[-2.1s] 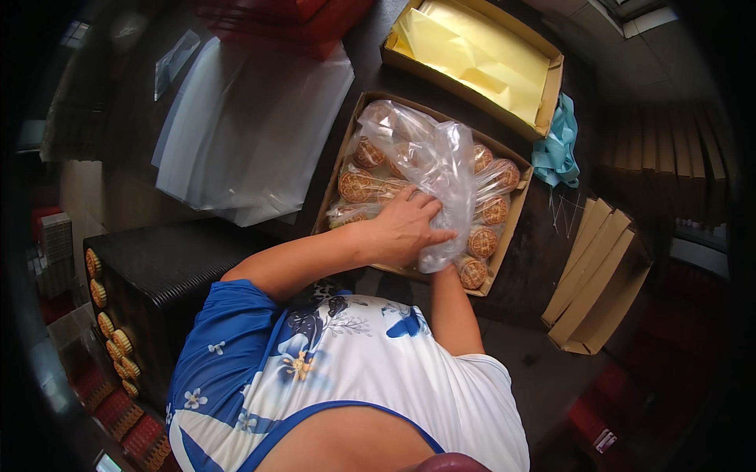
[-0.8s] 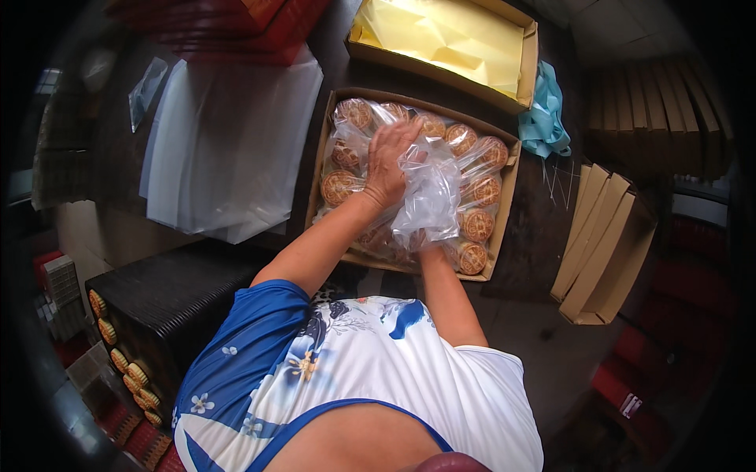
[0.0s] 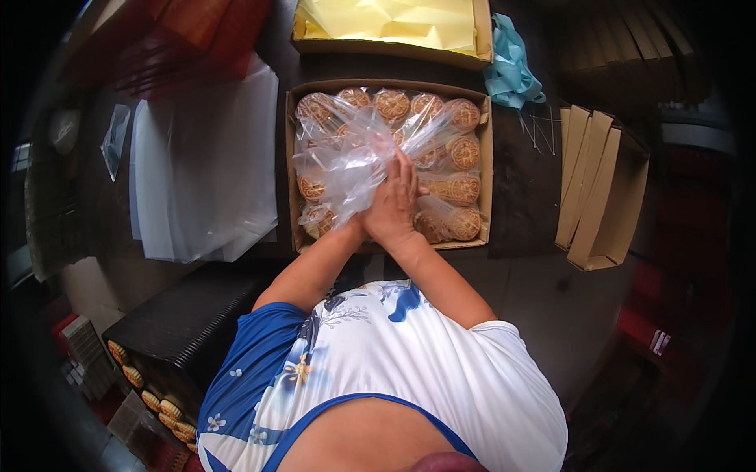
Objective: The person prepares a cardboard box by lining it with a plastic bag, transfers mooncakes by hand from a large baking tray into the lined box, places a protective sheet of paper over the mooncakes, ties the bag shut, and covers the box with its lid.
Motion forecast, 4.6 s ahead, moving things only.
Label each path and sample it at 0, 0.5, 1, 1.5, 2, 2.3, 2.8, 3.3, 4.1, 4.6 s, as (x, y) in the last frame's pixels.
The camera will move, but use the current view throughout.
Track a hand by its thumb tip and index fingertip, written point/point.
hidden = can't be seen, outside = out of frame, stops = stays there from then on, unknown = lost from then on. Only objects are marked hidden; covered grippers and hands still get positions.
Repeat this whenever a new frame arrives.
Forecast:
clear plastic bag of mooncakes: (380, 165) (381, 165) (365, 170) (362, 172) (382, 167) (384, 167) (387, 163) (392, 159) (389, 158) (395, 154)
thin twist tie: hidden hidden hidden (537, 132) (504, 123) (488, 128) (414, 144) (411, 173) (401, 169) (404, 152)
left hand: (405, 193)/(399, 167) (365, 161)/(379, 156) (354, 186)/(363, 186) (353, 190)/(362, 189) (366, 162)/(381, 158) (368, 151)/(386, 146) (379, 151)/(400, 144) (393, 161)/(392, 153) (407, 156)/(404, 145) (429, 137)/(418, 141)
right hand: (369, 183)/(388, 157) (386, 170)/(387, 154) (534, 137)/(538, 138) (536, 138)/(539, 139) (509, 140)/(514, 139) (491, 139)/(492, 141) (414, 153)/(418, 149) (407, 177)/(408, 167) (412, 181)/(409, 181) (398, 169)/(401, 165)

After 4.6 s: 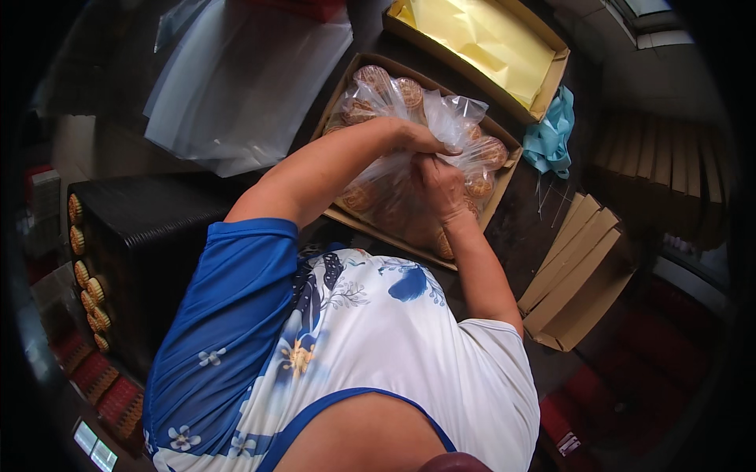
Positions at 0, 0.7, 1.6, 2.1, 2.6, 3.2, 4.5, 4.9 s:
clear plastic bag of mooncakes: (419, 153) (410, 161) (412, 161) (413, 162) (414, 155) (408, 154) (395, 160) (388, 219)
red printed box lid: outside outside outside outside outside outside hidden (390, 45)
left hand: (457, 154)/(443, 154) (419, 145)/(416, 137) (419, 147)/(417, 140) (420, 147)/(417, 143) (417, 145)/(416, 143) (415, 138)/(416, 139) unknown
right hand: (416, 167)/(420, 164) (423, 152)/(423, 153) (422, 155)/(424, 155) (421, 153)/(424, 155) (420, 149)/(423, 147) (423, 159)/(423, 155) (426, 158)/(433, 143) (520, 223)/(511, 176)

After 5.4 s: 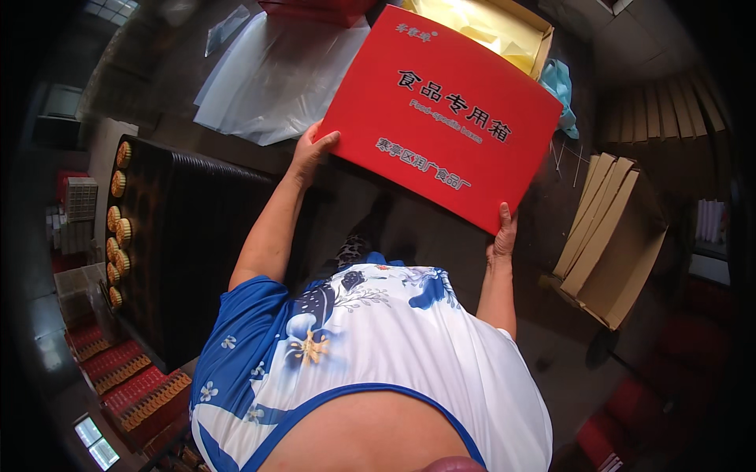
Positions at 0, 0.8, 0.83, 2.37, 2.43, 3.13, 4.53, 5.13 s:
red printed box lid: (439, 118) (446, 137) (447, 140) (439, 149) (433, 148) (421, 139) (412, 149) (404, 140)
empty brown cardboard box: (620, 254) (620, 254) (620, 254) (620, 254) (620, 254) (620, 254) (648, 237) (555, 52)
left hand: (336, 132)/(333, 118) (344, 160)/(336, 139) (348, 166)/(338, 143) (378, 57)/(372, 55) (375, 59)/(370, 55) (356, 73)/(361, 83) (357, 74)/(350, 84) (344, 59)/(361, 67)
right hand: (505, 200)/(506, 189) (511, 212)/(507, 205) (516, 216)/(510, 209) (410, 63)/(420, 57) (425, 58)/(434, 44) (513, 104)/(533, 98) (584, 276)/(592, 278) (541, 207)/(535, 178)

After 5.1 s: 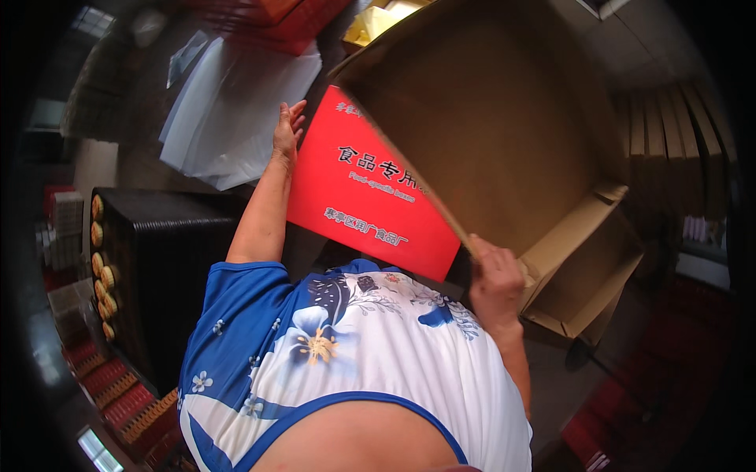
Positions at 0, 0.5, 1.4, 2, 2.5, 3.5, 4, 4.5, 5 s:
empty brown cardboard box: (484, 136) (383, 188) stops
empty clear plastic bag: (236, 112) (236, 112) (221, 126) (248, 112) (276, 132) (327, 250) (260, 246) (239, 255) (271, 291)
left hand: (281, 103)/(304, 103) (288, 170)/(294, 157) (227, 183)/(228, 182) (242, 196)/(242, 198) (266, 230)/(242, 205) (300, 284)/(285, 264) (184, 297)/(185, 277) (183, 302)/(187, 298) (208, 326)/(212, 316)
right hand: (482, 264)/(476, 239) (396, 233)/(390, 217) (237, 177)/(240, 172) outside/(282, 2) (313, 30)/(281, 34) (335, 218)/(277, 190) (380, 204)/(370, 198) (364, 269)/(349, 253) (395, 355)/(389, 327)

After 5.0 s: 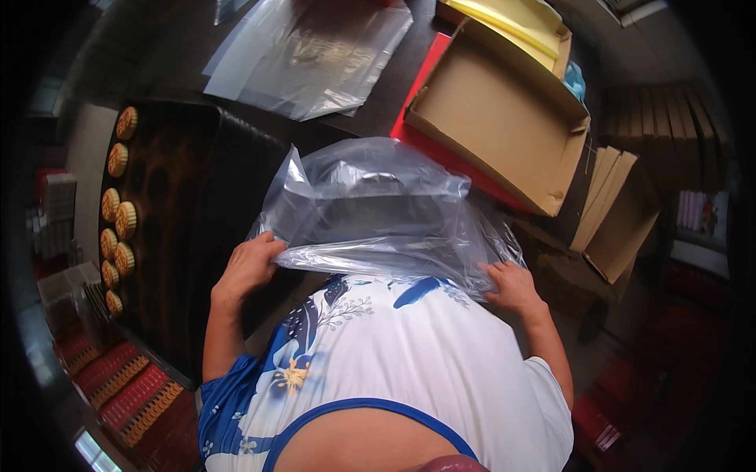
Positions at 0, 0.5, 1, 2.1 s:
empty clear plastic bag: (380, 215) (522, 122) (492, 119) (492, 129)
left hand: (277, 265)/(285, 251) outside (446, 21)/(442, 17) (381, 161)/(387, 155)
right hand: (491, 294)/(484, 267) (653, 235)/(650, 227) (586, 141)/(588, 143) (527, 250)/(528, 245)

